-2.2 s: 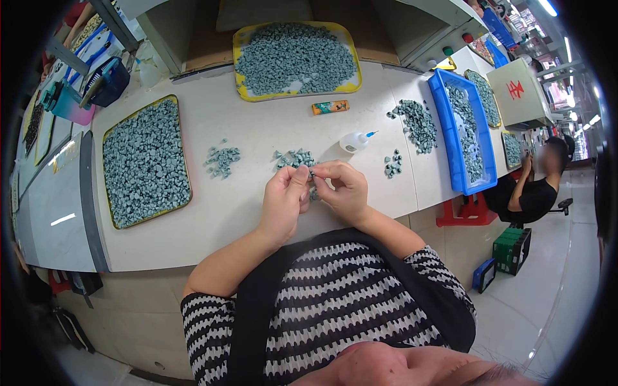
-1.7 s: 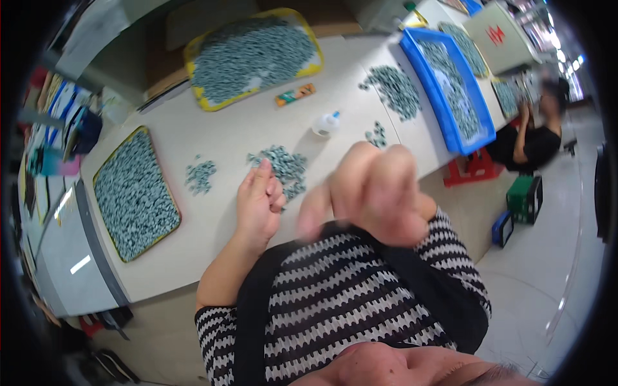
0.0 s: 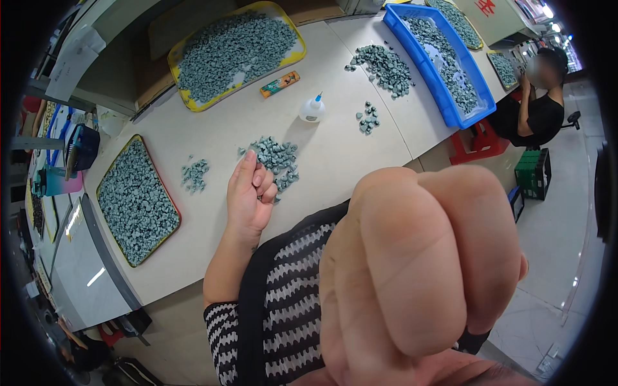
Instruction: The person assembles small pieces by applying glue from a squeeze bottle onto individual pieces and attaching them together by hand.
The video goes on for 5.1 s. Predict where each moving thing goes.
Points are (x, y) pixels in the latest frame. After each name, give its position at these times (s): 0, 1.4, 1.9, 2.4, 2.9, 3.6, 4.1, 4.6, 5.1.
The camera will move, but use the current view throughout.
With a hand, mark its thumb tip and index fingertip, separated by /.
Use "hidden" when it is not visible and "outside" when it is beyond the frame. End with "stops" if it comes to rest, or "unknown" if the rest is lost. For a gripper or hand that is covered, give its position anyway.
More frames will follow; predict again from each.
white glue squeeze bottle with blue nozzle: (311, 110) (311, 110) (311, 110) (311, 110) (310, 106) (311, 123) (305, 133) (299, 137) (302, 138)
right hand: (527, 239)/(510, 238) (501, 204)/(477, 202) (432, 150)/(410, 164) (335, 106)/(330, 86) (300, 115)/(298, 86) (284, 130)/(278, 112) (276, 148)/(265, 126) (254, 163)/(241, 140) (270, 161)/(263, 132)

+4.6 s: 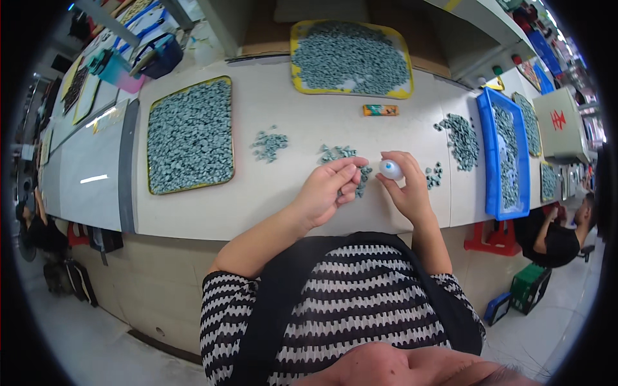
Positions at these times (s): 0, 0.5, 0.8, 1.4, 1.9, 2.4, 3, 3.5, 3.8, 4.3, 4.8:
white glue squeeze bottle with blue nozzle: (390, 170) (391, 172) (388, 171) (385, 178) (378, 180) (378, 180) (391, 160) stops
small grey-green piece: hidden (352, 172) (357, 165) (341, 173) (338, 174) (340, 176) hidden hidden hidden hidden (360, 181)
small grey-green piece: hidden hidden hidden hidden hidden hidden hidden hidden hidden (404, 188) (366, 179)
left hand: (353, 166)/(365, 166) (347, 166)/(354, 170) (351, 159)/(357, 162) (336, 156)/(339, 178) (334, 157)/(335, 181) (335, 159)/(336, 183) (357, 164)/(359, 186) (372, 169)/(370, 190) (374, 171)/(371, 192) (366, 170)/(364, 192) (354, 165)/(357, 189)
right hand: (381, 177)/(386, 156) (389, 182)/(399, 159) (388, 181)/(397, 157) (391, 182)/(391, 165) (388, 186)/(384, 168) (391, 186)/(384, 170) (408, 170)/(417, 151) (439, 174)/(442, 171) (439, 173)/(441, 168) (404, 192)/(410, 187) (370, 187)/(370, 178)

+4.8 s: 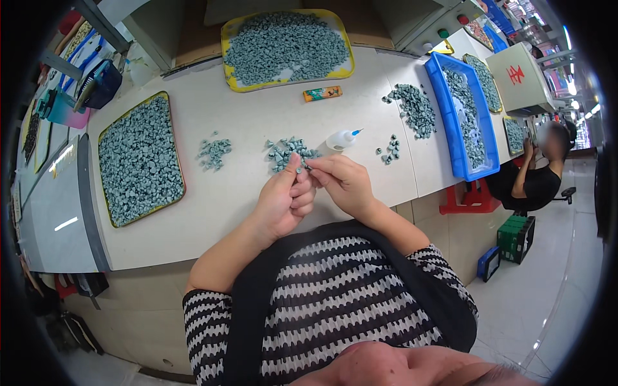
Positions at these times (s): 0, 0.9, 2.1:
small grey-green piece: (306, 166) (295, 173) (312, 174)
left hand: (290, 154)/(298, 179) (285, 160)/(290, 185) (299, 171)/(306, 184)
right hand: (313, 174)/(310, 164) (301, 188)/(298, 175) (314, 176)/(317, 171)

